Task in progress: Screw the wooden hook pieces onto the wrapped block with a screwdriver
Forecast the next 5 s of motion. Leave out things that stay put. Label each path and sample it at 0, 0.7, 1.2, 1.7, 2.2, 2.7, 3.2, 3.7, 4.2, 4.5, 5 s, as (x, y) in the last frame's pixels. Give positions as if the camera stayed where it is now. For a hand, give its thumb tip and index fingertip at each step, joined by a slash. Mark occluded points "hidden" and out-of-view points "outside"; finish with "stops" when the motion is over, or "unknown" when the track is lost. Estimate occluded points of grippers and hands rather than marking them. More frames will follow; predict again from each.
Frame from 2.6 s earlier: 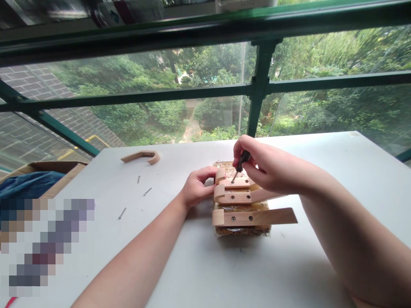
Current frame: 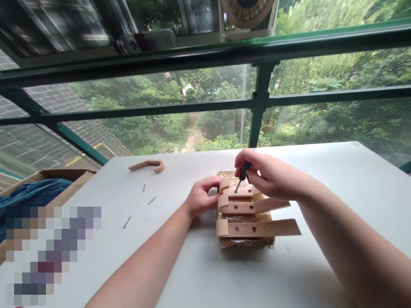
right hand: (251, 175)/(239, 172) (239, 172)/(249, 171) (251, 178)/(239, 175) (244, 175)/(249, 173) (242, 177)/(240, 175) (254, 178)/(242, 175) (257, 176)/(241, 172) (251, 178)/(246, 173) (245, 175)/(249, 174) (244, 173)/(253, 174) (249, 173)/(244, 172)

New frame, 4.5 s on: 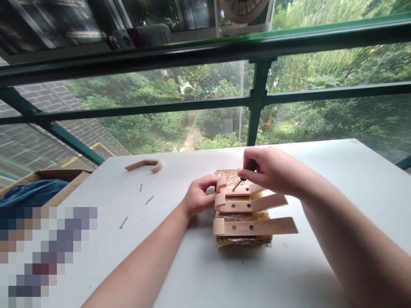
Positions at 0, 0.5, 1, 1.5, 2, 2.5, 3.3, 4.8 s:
right hand: (241, 172)/(250, 172) (246, 172)/(241, 171) (243, 173)/(240, 171) (235, 167)/(251, 169) (236, 173)/(235, 173) (246, 176)/(242, 173) (240, 158)/(249, 169) (239, 172)/(237, 171)

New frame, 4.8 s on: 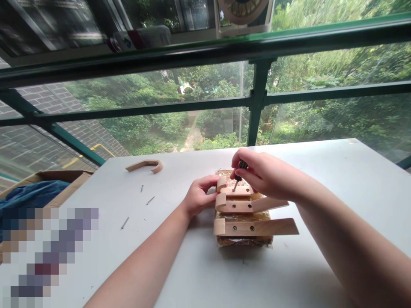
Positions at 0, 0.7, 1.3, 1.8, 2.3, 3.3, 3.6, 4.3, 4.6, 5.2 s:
right hand: (240, 172)/(237, 171) (232, 171)/(243, 173) (244, 172)/(236, 171) (238, 179)/(246, 175) (234, 173)/(228, 168) (233, 177)/(244, 173) (239, 175)/(231, 169) (238, 175)/(251, 173) (239, 172)/(235, 170) (241, 180)/(241, 176)

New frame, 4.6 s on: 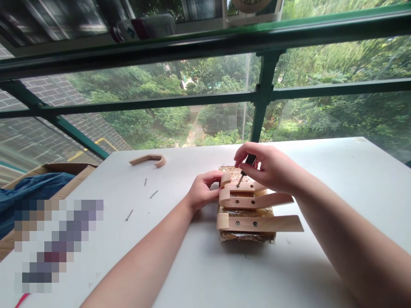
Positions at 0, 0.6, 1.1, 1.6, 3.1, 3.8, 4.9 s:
left hand: (229, 191)/(231, 180) (229, 192)/(230, 179) (226, 187)/(230, 178) (223, 184)/(229, 177) (223, 184)/(229, 179) (224, 183)/(231, 181) (223, 187)/(231, 181)
right hand: (243, 168)/(240, 166) (245, 175)/(246, 171) (238, 171)/(237, 167) (250, 176)/(240, 174) (245, 175)/(244, 172) (242, 170)/(242, 170) (242, 171)/(251, 169)

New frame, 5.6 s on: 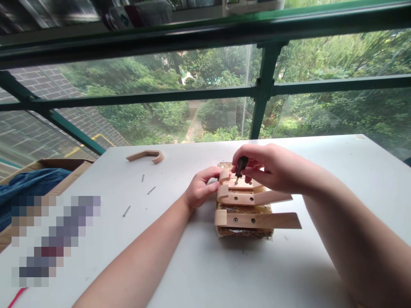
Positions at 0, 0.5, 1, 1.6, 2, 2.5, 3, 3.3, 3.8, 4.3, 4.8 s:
right hand: (248, 172)/(238, 169) (239, 167)/(245, 163) (250, 171)/(237, 168) (238, 175)/(254, 167) (239, 167)/(241, 165) (249, 173)/(238, 167) (247, 173)/(238, 170) (244, 174)/(243, 171) (238, 168)/(242, 166) (247, 176)/(237, 168) (238, 173)/(247, 168)

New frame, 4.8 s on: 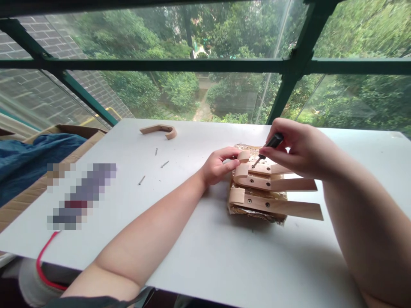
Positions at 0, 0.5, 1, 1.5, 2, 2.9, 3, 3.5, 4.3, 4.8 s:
right hand: (262, 154)/(272, 149) (274, 160)/(261, 153) (269, 159)/(267, 154) (260, 159)/(277, 154) (264, 153)/(260, 142) (261, 154)/(279, 148) (263, 151)/(273, 146) (275, 154)/(263, 148) (265, 152)/(260, 145) (266, 155)/(268, 151)

